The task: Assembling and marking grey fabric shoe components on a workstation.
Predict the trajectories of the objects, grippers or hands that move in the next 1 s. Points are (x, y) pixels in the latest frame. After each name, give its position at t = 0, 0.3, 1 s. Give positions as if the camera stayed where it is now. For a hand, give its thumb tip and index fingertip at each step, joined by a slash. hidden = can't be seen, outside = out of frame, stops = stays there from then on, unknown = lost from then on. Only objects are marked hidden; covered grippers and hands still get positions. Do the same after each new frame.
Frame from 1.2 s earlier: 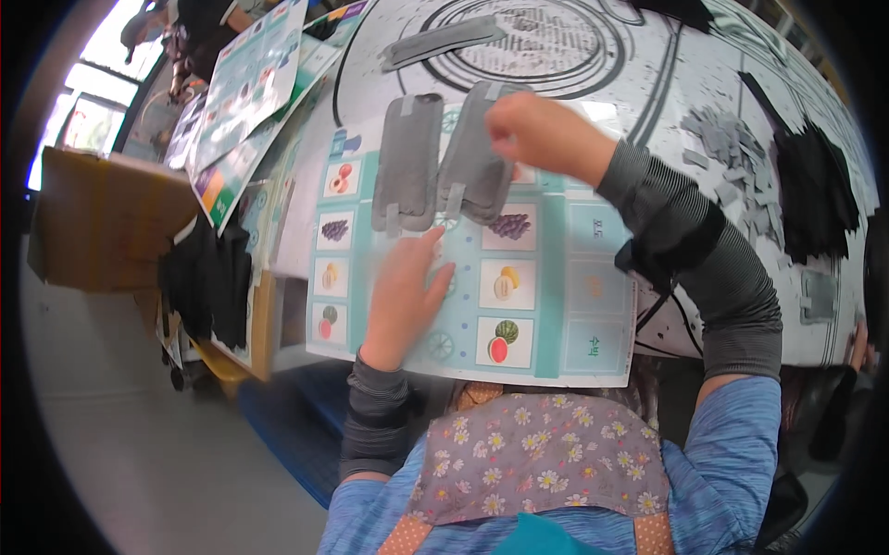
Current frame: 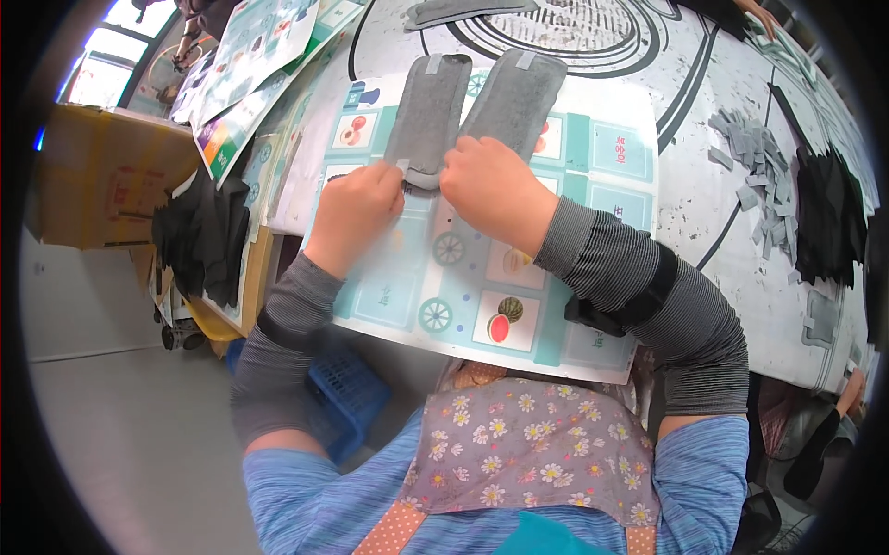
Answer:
grey fabric shoe piece with tabs: (428, 119) (416, 106) (435, 113)
left hand: (393, 191)/(392, 187) (351, 155)/(351, 150) (376, 171)/(375, 169)
right hand: (466, 194)/(469, 195) (480, 197)/(479, 197) (510, 204)/(508, 204)

